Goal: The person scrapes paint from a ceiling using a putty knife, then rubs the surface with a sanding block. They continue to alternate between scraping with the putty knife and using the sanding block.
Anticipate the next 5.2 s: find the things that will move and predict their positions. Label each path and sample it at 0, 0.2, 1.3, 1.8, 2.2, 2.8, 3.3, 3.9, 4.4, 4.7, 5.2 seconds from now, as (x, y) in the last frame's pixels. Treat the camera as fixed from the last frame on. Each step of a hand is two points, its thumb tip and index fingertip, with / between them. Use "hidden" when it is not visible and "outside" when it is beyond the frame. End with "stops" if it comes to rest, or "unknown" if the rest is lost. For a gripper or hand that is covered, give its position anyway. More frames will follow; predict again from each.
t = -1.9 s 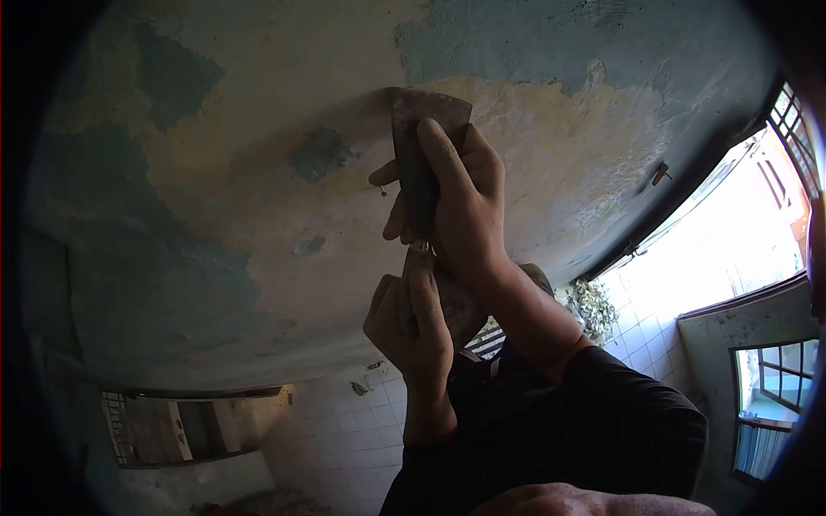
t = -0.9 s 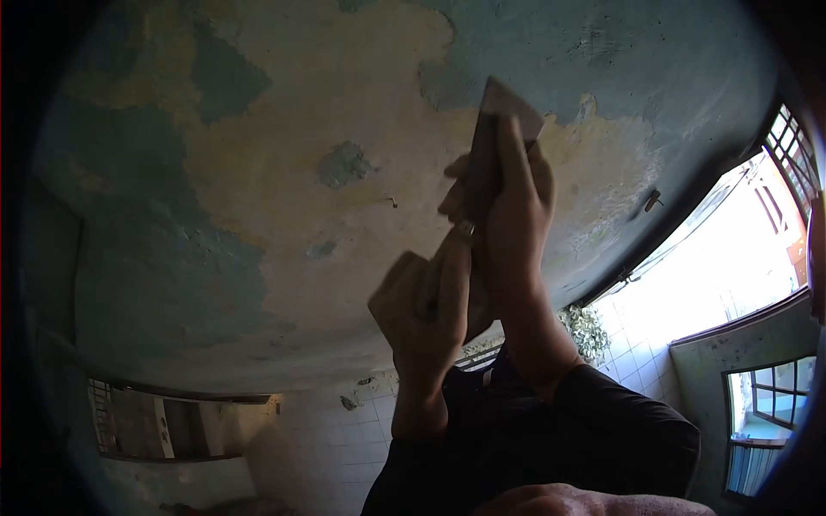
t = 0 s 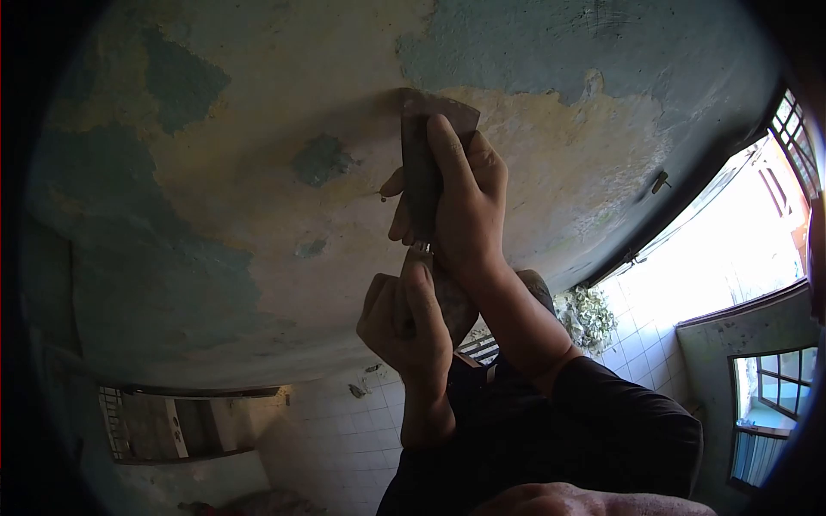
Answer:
metal putty knife: (422, 206) (403, 205) (384, 186) (446, 128) (427, 215) (416, 183) (451, 223) (431, 208) (420, 202) (417, 201) (438, 209)
left hand: (414, 267)/(422, 263) (383, 259)/(396, 282) (355, 243)/(365, 276) (424, 210)/(413, 247) (434, 270)/(435, 262) (422, 244)/(422, 219) (454, 277)/(455, 263) (442, 265)/(441, 252) (424, 258)/(424, 251) (414, 257)/(420, 254) (447, 263)/(443, 241)
right hand: (446, 119)/(422, 144) (433, 118)/(404, 144) (432, 93)/(389, 126) (494, 35)/(444, 61) (449, 127)/(425, 149) (438, 79)/(408, 105) (469, 143)/(452, 162) (446, 121)/(427, 145) (440, 112)/(418, 131) (441, 110)/(414, 136) (454, 123)/(428, 140)

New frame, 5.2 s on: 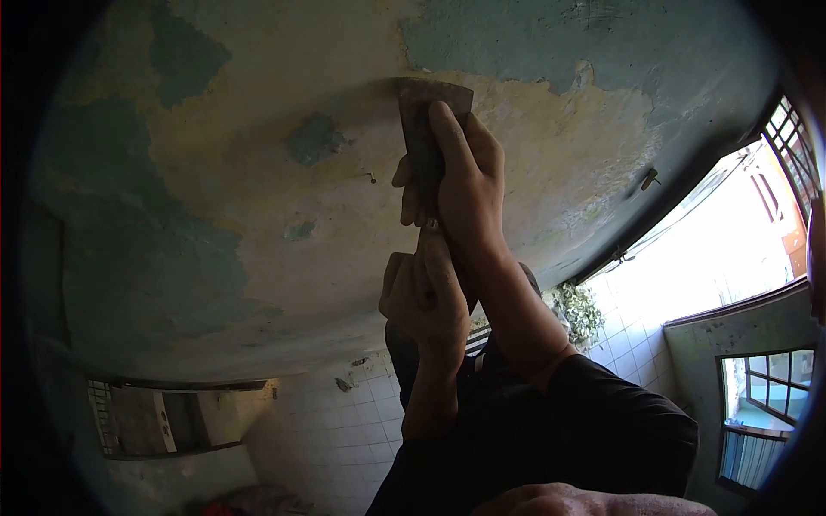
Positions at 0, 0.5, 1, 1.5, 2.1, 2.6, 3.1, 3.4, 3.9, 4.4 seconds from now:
metal putty knife: (427, 188) (419, 181) (422, 185) (432, 180) (420, 166) (439, 181) (432, 175) (433, 164) (463, 183) (452, 175)
left hand: (436, 244)/(431, 222) (426, 235)/(429, 221) (421, 239)/(421, 222) (445, 234)/(445, 227) (420, 226)/(424, 207) (450, 234)/(448, 221) (432, 227)/(432, 212) (433, 224)/(434, 207) (476, 234)/(472, 227) (460, 230)/(459, 215)
right hand: (445, 105)/(419, 122) (442, 94)/(414, 111) (451, 91)/(423, 112) (456, 91)/(428, 110) (449, 76)/(418, 96) (464, 91)/(433, 109) (462, 82)/(433, 104) (464, 72)/(429, 89) (496, 90)/(466, 115) (477, 90)/(449, 111)

